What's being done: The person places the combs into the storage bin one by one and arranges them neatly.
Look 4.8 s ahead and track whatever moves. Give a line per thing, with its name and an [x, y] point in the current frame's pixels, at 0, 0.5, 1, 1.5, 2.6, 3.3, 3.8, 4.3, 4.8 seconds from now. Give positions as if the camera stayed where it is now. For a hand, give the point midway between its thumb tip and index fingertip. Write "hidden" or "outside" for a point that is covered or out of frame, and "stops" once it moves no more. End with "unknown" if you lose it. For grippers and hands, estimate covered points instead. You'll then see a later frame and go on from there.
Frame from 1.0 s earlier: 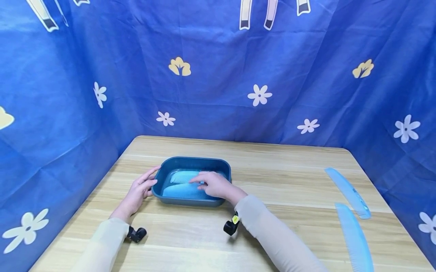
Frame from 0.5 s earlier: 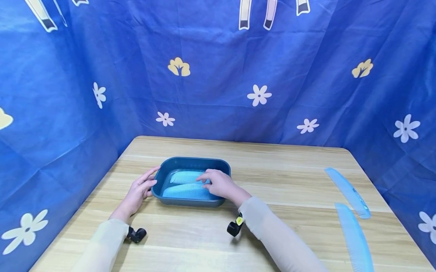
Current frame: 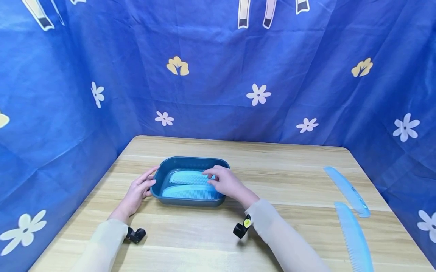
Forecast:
right hand: [193, 178] [205, 173] [219, 169] [231, 168] [268, 173] [301, 184] [330, 193] [345, 210] [343, 226]

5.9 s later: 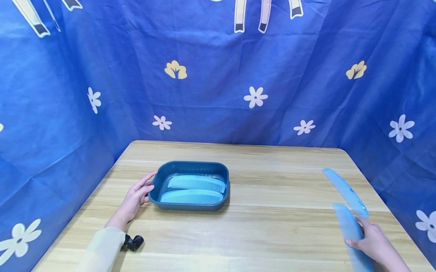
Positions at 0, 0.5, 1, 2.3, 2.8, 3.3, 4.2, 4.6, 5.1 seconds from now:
light blue comb: [353, 237] [350, 235] [346, 233] [325, 211] [312, 203] [300, 195] [282, 187] [272, 182] [263, 176]
right hand: [340, 230] [338, 227] [338, 222] [321, 203] [307, 194] [295, 186] [275, 178] [266, 174] [255, 168]

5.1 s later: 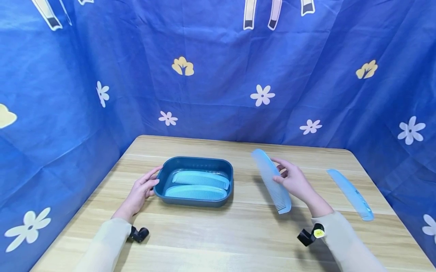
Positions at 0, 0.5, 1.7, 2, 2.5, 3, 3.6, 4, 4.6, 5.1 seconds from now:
light blue comb: [272, 180] [263, 174] [237, 168] [229, 166] [213, 160] [203, 161] [201, 169] [200, 176] stops
right hand: [261, 168] [250, 163] [223, 157] [215, 155] [200, 151] [190, 154] [187, 164] [185, 170] [190, 167] [196, 163]

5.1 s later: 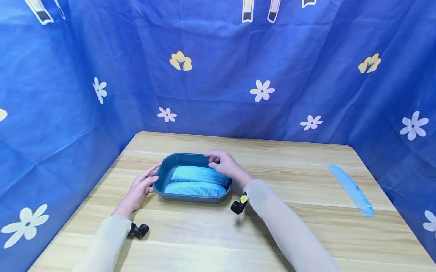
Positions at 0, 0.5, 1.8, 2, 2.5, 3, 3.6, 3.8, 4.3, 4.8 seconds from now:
right hand: [195, 160] [200, 158] [223, 157] [226, 157] [236, 157] [248, 159] [264, 161] [269, 162] [283, 165] [301, 166]

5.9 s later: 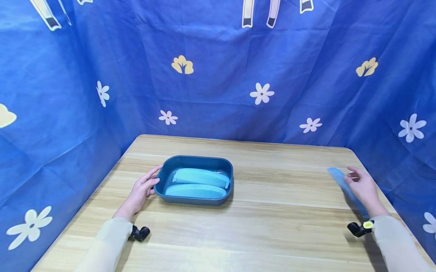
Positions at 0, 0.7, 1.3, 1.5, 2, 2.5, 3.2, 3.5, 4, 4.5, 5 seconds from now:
light blue comb: [349, 192] [351, 192] [349, 191] [350, 192] [349, 191] [348, 189] [336, 183] [329, 180] [320, 178] [308, 176] [295, 171]
right hand: [337, 172] [339, 183] [339, 184] [338, 184] [338, 182] [336, 178] [326, 171] [320, 170] [310, 168] [297, 165] [285, 161]

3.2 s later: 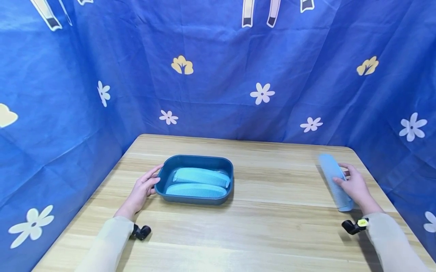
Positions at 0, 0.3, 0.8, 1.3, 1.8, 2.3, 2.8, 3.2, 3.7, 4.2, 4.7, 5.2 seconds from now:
light blue comb: [337, 182] [330, 179] [320, 178] [308, 176] [295, 171] [283, 169] [271, 170] [260, 169] [244, 161] [225, 158] [211, 158] [203, 163]
right hand: [327, 170] [320, 169] [310, 167] [298, 165] [286, 161] [274, 159] [262, 159] [251, 158] [234, 150] [214, 147] [197, 148] [188, 156]

